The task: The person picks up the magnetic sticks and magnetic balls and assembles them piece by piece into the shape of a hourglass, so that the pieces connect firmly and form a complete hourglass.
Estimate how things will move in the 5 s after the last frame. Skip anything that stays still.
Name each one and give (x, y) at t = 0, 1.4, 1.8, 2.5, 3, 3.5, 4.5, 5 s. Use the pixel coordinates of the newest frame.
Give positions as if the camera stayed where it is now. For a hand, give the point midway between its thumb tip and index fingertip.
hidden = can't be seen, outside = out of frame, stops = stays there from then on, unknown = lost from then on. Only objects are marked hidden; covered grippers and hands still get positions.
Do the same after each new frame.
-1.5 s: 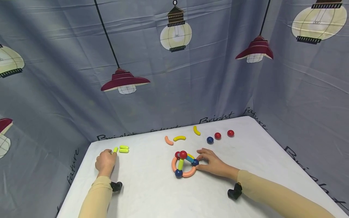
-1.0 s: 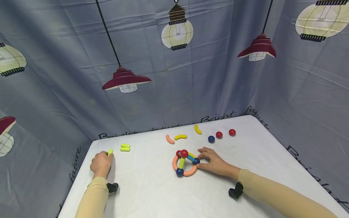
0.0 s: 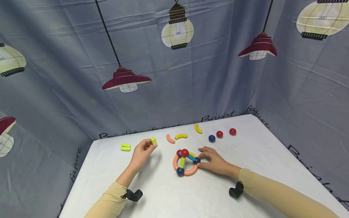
short lime-green magnetic stick: (154, 142) (178, 148) (178, 148) (178, 148) (176, 144) (182, 147) (187, 146) (187, 146)
left hand: (158, 143) (182, 149) (185, 154) (184, 164) (176, 163) (175, 158) (141, 145) (127, 150)

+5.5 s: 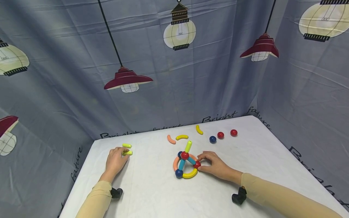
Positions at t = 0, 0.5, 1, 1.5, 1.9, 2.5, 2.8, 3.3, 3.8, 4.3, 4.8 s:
magnetic stick-and-ball structure with ring base: (187, 165) (186, 165) (186, 165) (181, 167) stops
short lime-green magnetic stick: (128, 153) (131, 156) (152, 149) (164, 150) (169, 149) stops
left hand: (130, 153) (135, 156) (156, 150) (168, 150) (173, 150) (178, 153) stops
right hand: (201, 165) (201, 165) (199, 165) (194, 170) (191, 170) (191, 170) (193, 168) (216, 142) (240, 131) stops

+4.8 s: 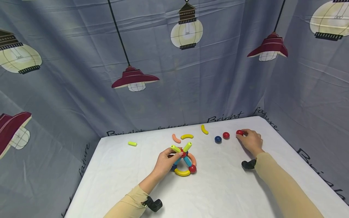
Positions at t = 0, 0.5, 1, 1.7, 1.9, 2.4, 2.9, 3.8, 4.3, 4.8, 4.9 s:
red magnetic ball: (239, 133) (240, 133) (245, 129) (217, 121) (204, 122) (182, 132) (173, 140) (170, 144) stops
right hand: (245, 134) (246, 134) (250, 129) (220, 121) (206, 122) (185, 132) (174, 140) (172, 142) (188, 130) (208, 125) (210, 125)

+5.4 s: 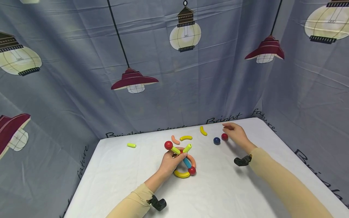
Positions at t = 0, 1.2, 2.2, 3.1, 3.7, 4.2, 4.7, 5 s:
red magnetic ball: (225, 137) (227, 131) (196, 138) (192, 140) stops
right hand: (227, 127) (230, 130) (198, 137) (194, 140) (192, 141) (192, 141) (195, 138) (204, 129)

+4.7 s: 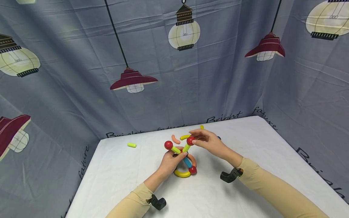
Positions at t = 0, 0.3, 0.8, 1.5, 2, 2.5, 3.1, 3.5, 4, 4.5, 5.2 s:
curved yellow magnetic stick: (185, 137) (185, 137) (185, 137) (185, 137) (185, 137) (192, 146) (205, 157) (204, 157) (204, 159) (203, 138) (201, 132)
right hand: (195, 137) (204, 128) (211, 126) (193, 138) (193, 140) (201, 151) (211, 159) (209, 158) (208, 159) (205, 138) (204, 131)

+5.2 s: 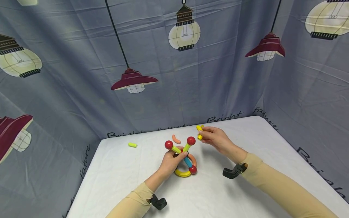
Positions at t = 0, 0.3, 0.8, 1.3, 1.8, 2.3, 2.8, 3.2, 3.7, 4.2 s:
curved yellow magnetic stick: (201, 132) (199, 132) (197, 132) (196, 132) (189, 132) (182, 135) stops
left hand: (189, 151) (189, 151) (189, 150) (183, 148) (183, 146) (184, 146) (184, 145) (185, 146) (185, 147) (186, 149)
right hand: (204, 131) (202, 131) (200, 131) (200, 130) (192, 130) (186, 132) stops

